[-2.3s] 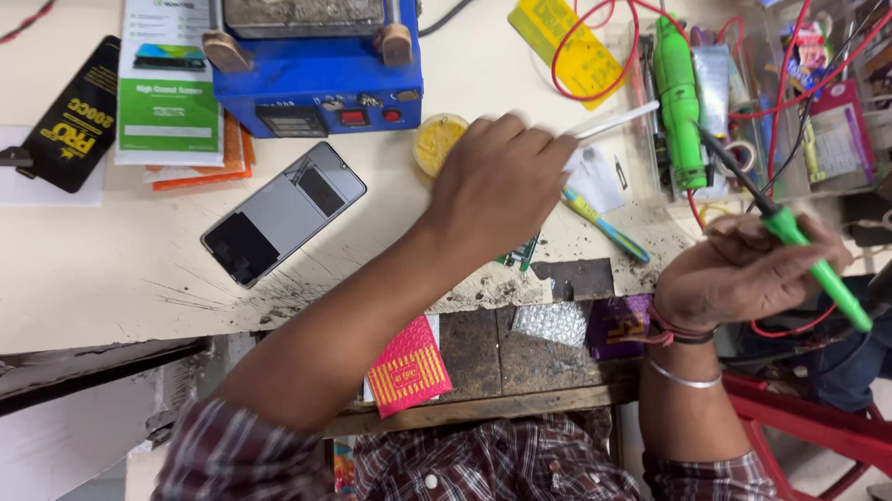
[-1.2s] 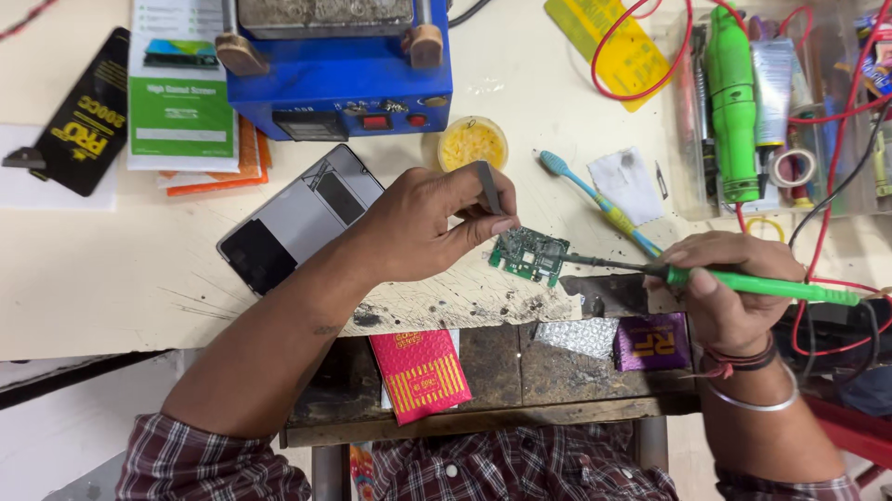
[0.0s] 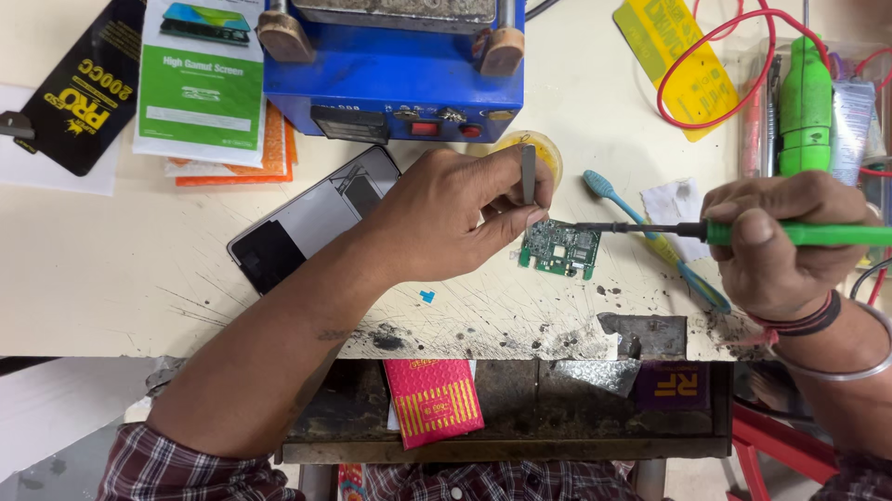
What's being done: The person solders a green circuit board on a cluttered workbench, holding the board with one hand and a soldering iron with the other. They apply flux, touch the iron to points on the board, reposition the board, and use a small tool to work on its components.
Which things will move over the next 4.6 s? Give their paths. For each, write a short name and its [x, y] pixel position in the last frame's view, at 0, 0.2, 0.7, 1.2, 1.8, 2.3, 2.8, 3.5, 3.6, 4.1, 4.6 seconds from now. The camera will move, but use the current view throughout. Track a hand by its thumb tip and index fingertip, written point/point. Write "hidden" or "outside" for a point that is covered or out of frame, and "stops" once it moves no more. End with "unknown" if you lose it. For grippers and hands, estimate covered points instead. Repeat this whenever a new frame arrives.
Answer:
green soldering iron: [746, 232] [729, 227] [701, 242] [692, 233] [690, 231] [690, 229] [693, 236] [701, 230] [702, 231] [699, 229] [694, 224]
metal tweezers: [530, 181] [527, 183] [514, 189] [507, 186] [507, 186] [509, 183] [510, 185] [513, 191] [513, 189] [507, 186] [500, 184]
left hand: [539, 219]/[532, 200] [536, 216]/[531, 198] [532, 222]/[527, 205] [527, 217]/[521, 200] [525, 218]/[523, 201] [530, 216]/[524, 199] [529, 218]/[523, 200] [532, 218]/[528, 207] [534, 219]/[529, 207] [529, 216]/[523, 205] [520, 217]/[516, 203]
right hand: [748, 209]/[740, 216] [743, 209]/[737, 217] [699, 225]/[691, 236] [682, 215]/[675, 229] [679, 212]/[672, 225] [677, 210]/[674, 229] [667, 217]/[682, 228] [670, 213]/[677, 224] [670, 213]/[679, 224] [668, 212]/[678, 226] [663, 210]/[676, 226]

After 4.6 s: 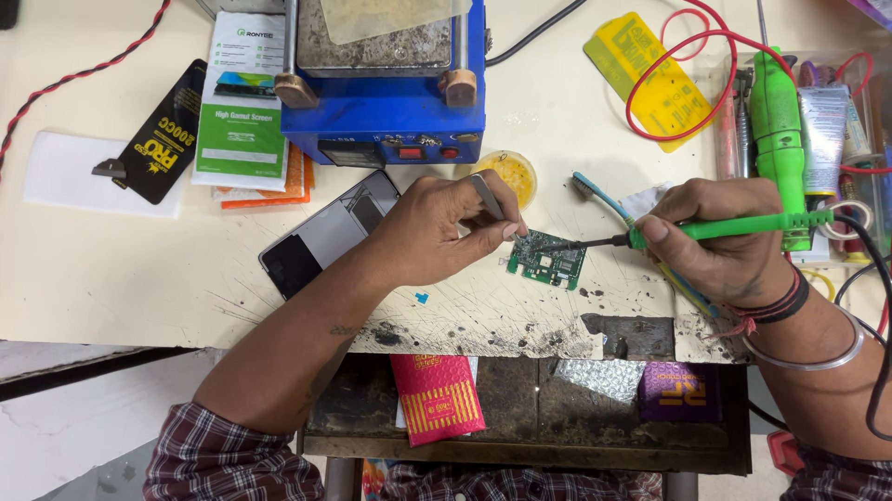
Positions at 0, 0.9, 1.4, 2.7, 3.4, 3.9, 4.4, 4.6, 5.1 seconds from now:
metal tweezers: [492, 203] [502, 205] [507, 203] [497, 229] [501, 225] [501, 218] [496, 218] [491, 215] [494, 222]
right hand: [648, 220]/[665, 236] [648, 222]/[663, 234] [641, 230]/[654, 238] [638, 236]/[647, 243] [654, 227]/[663, 233] [658, 226]/[671, 235] [652, 233]/[669, 242] stops

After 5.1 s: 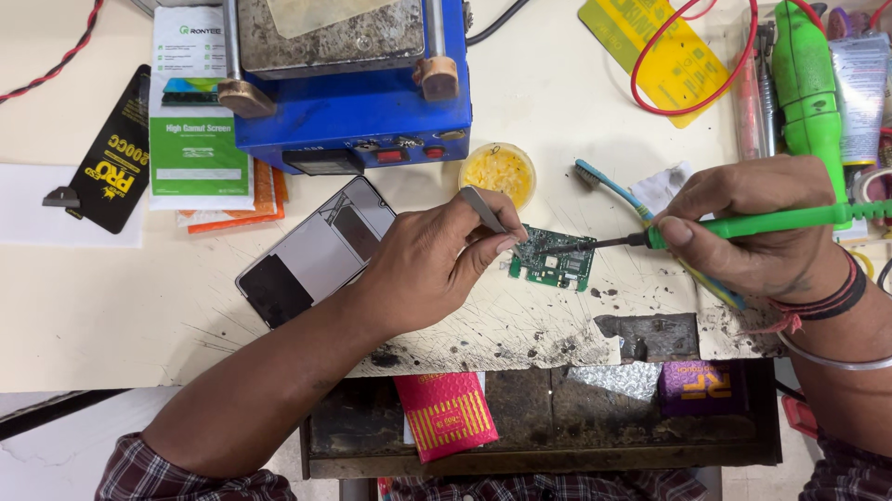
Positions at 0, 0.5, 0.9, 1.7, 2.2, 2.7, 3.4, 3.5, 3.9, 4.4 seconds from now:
green soldering iron: [707, 231] [713, 224] [709, 220] [702, 216] stops
right hand: [668, 217]/[685, 225] [677, 204]/[688, 216] [668, 203]/[679, 213] [661, 200]/[674, 213] stops

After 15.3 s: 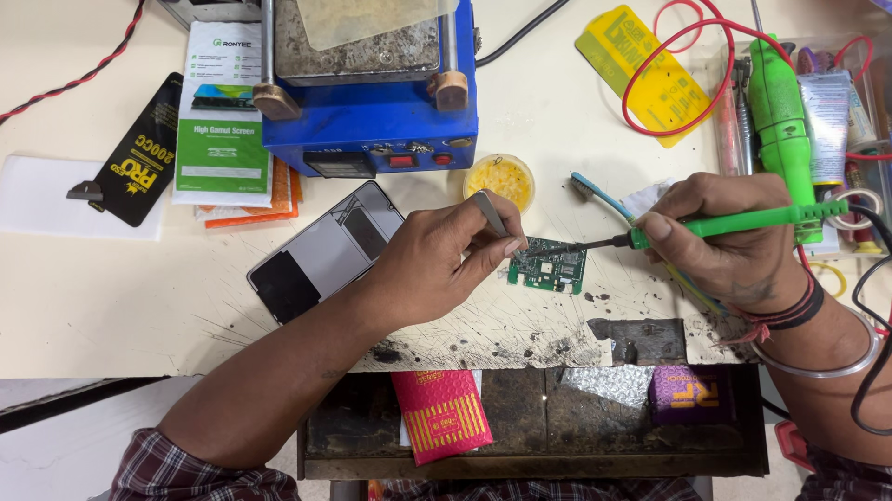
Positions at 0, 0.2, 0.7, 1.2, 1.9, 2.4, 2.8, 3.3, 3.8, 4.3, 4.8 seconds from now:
green soldering iron: [683, 230] [684, 229] [688, 226] [688, 230] [687, 228] [687, 230] [707, 228] [697, 232] stops
right hand: [649, 216]/[661, 232] [648, 215]/[662, 232] [653, 215]/[665, 231] [655, 219]/[664, 231] [651, 218]/[666, 233] [655, 218]/[668, 232] [667, 215]/[672, 231] [661, 223]/[673, 237] stops

